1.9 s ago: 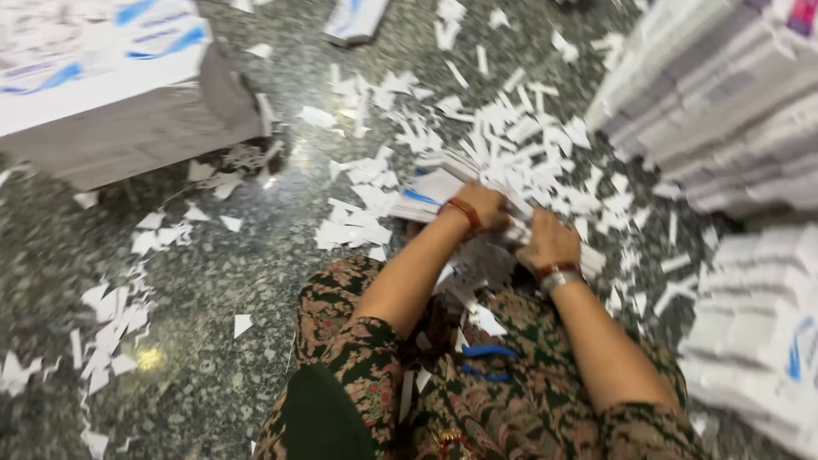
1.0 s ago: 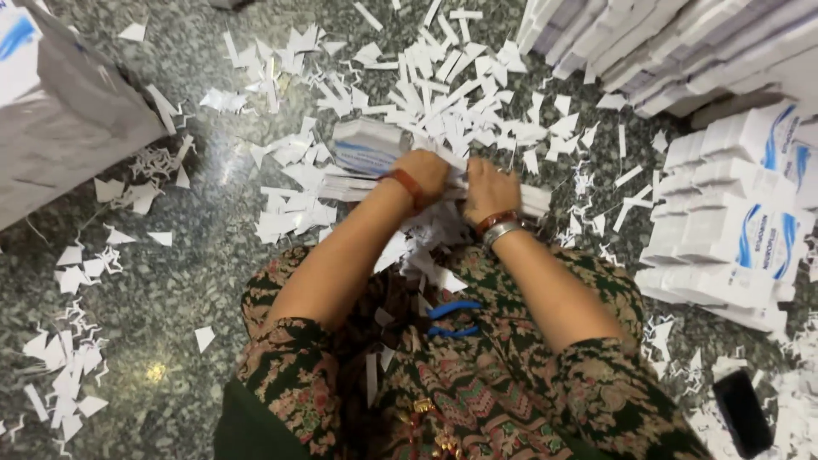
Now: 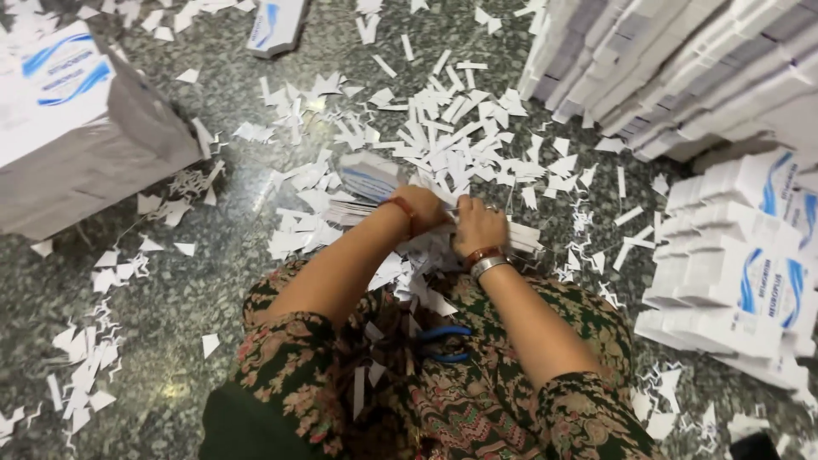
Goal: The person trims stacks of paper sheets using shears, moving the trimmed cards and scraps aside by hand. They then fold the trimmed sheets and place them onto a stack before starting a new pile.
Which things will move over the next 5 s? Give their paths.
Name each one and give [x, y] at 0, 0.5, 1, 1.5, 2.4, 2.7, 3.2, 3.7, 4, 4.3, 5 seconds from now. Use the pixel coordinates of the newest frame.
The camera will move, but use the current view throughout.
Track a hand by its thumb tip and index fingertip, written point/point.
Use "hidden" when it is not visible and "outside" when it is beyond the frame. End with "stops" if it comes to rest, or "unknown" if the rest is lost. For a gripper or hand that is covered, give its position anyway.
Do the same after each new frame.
stack of white and blue die-cut carton sheets: [435, 215] [421, 210] [415, 196] [433, 204] [437, 244] [431, 234] [426, 227] [434, 226] stops
left hand: [450, 225]/[430, 219] [457, 218]/[446, 204] [503, 432]/[502, 392] outside/[511, 455] [391, 222]/[391, 182] [407, 225]/[414, 195] [409, 206]/[410, 207] stops
right hand: [462, 230]/[465, 207] [460, 220]/[468, 199] [453, 238]/[478, 206] [466, 214]/[487, 216] [476, 257]/[473, 225] [481, 246]/[476, 220] [435, 219]/[441, 197] [446, 188]/[448, 195] [447, 180]/[450, 191] [436, 202]/[445, 205] [441, 196]/[447, 204]

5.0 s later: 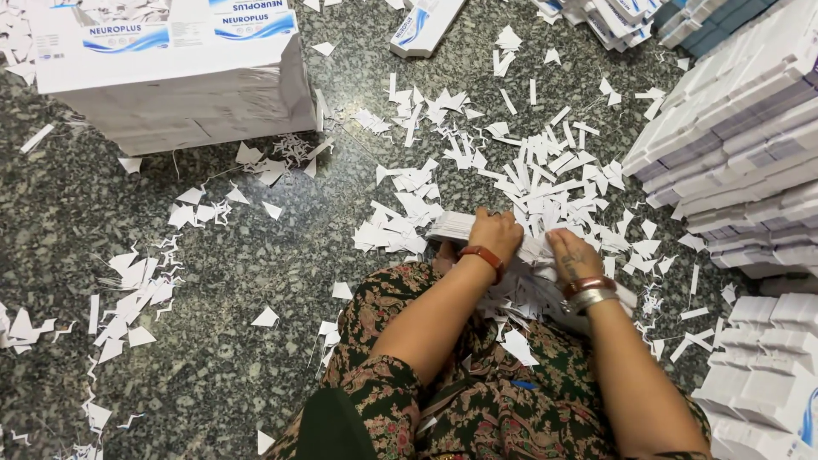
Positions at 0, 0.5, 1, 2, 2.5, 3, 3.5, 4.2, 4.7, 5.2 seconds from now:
stack of white and blue die-cut carton sheets: [528, 261] [524, 274] [523, 267] [520, 262] [514, 250] [509, 249] stops
blue-handled shears: [521, 385] [521, 385] [521, 385] [521, 385] [509, 392] [585, 349] [581, 278] [559, 271] [535, 319] [626, 318]
left hand: [509, 235]/[509, 234] [505, 238]/[502, 242] [507, 240]/[507, 241] [508, 237]/[508, 240] [491, 227]/[492, 228] [483, 231]/[485, 224] [484, 230]/[486, 229] [487, 231]/[488, 232] [485, 235]/[486, 235] [475, 232]/[480, 230]
right hand: [548, 235]/[544, 243] [542, 233]/[546, 238] [545, 262]/[547, 249] [542, 228]/[540, 234] [505, 415]/[507, 402] [584, 380]/[568, 353] [597, 317]/[582, 282] [578, 299]/[572, 279] [532, 342]/[535, 335] [609, 347]/[621, 298]

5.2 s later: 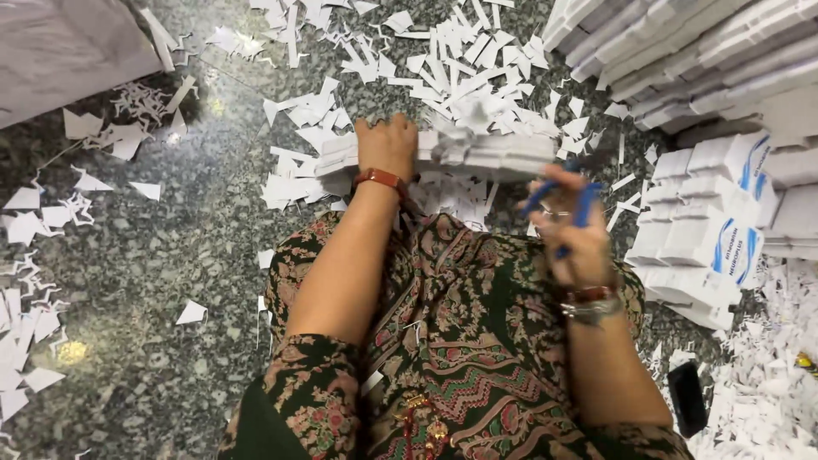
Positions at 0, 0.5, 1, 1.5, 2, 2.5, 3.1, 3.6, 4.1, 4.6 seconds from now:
stack of white and blue die-cut carton sheets: [437, 153] [430, 153] [443, 161] [441, 156] [444, 160] [447, 160] [444, 167] [441, 143] [441, 140] [452, 162]
blue-handled shears: [562, 198] [508, 193] [469, 310] [461, 301] [461, 301] [461, 301] [452, 296] [531, 194] [626, 155] [537, 189]
left hand: [400, 139]/[405, 135] [400, 136]/[404, 126] [419, 132]/[418, 133] [422, 136]/[423, 135] [419, 138]/[422, 133] [421, 136]/[425, 133] [410, 142]/[418, 128] [406, 131]/[413, 120] [408, 128]/[415, 118] [425, 144]/[431, 139]
right hand: [550, 231]/[556, 177] [494, 225]/[489, 196] [484, 319]/[463, 300] [463, 146]/[461, 126] [458, 129]/[462, 115] [473, 153]/[486, 132] [448, 316]/[454, 295] [526, 226]/[520, 180] [601, 178]/[614, 147] [540, 251]/[537, 184]

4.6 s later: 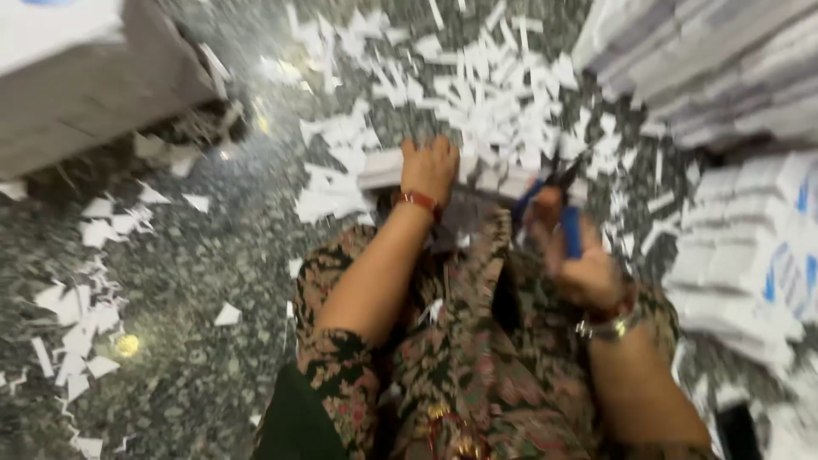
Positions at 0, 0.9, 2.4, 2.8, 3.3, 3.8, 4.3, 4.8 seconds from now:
blue-handled shears: [552, 204] [542, 182] [504, 298] stops
right hand: [556, 266]/[551, 199] [560, 229]/[541, 181] [519, 182]/[534, 153] [483, 161]/[487, 164] [495, 149]/[492, 163] [523, 158]/[514, 154] [493, 163]/[486, 167] [497, 144]/[498, 162]

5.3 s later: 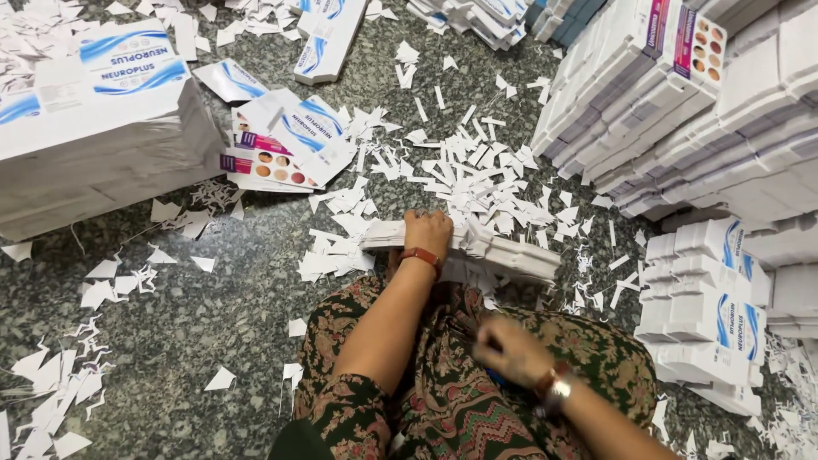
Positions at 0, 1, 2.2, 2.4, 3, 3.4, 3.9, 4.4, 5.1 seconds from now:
blue-handled shears: [492, 364] [546, 343] [508, 253] [506, 250] [507, 287] [542, 301] [517, 251] hidden hidden
right hand: [480, 352]/[484, 344] [546, 340]/[548, 337] [524, 295]/[506, 255] [517, 276]/[520, 264] [518, 305]/[505, 298] [541, 323]/[527, 288] [538, 277]/[521, 260] [492, 234]/[497, 232] [519, 216]/[549, 196]

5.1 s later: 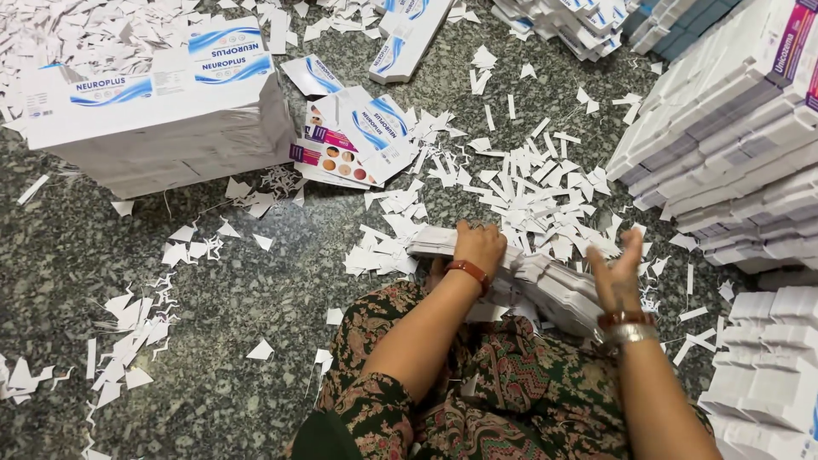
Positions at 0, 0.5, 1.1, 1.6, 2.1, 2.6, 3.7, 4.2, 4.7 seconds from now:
stack of white and blue die-cut carton sheets: [511, 266] [492, 264] [503, 256] [486, 251] [470, 252] [464, 250] [472, 250] stops
blue-handled shears: hidden hidden [485, 424] hidden hidden hidden [554, 376] [682, 335] [592, 304]
left hand: [491, 244]/[494, 245] [476, 254]/[493, 237] [431, 251]/[446, 214] [443, 261]/[448, 212] [455, 259]/[458, 230] [452, 250]/[468, 225] [475, 242]/[472, 239] stops
right hand: [586, 245]/[624, 228] [550, 302]/[564, 266] [569, 304]/[579, 274] [550, 300]/[565, 258] [545, 284]/[555, 256] [532, 291]/[545, 259] [551, 385]/[550, 378] [656, 358]/[672, 314] [600, 342]/[585, 303]

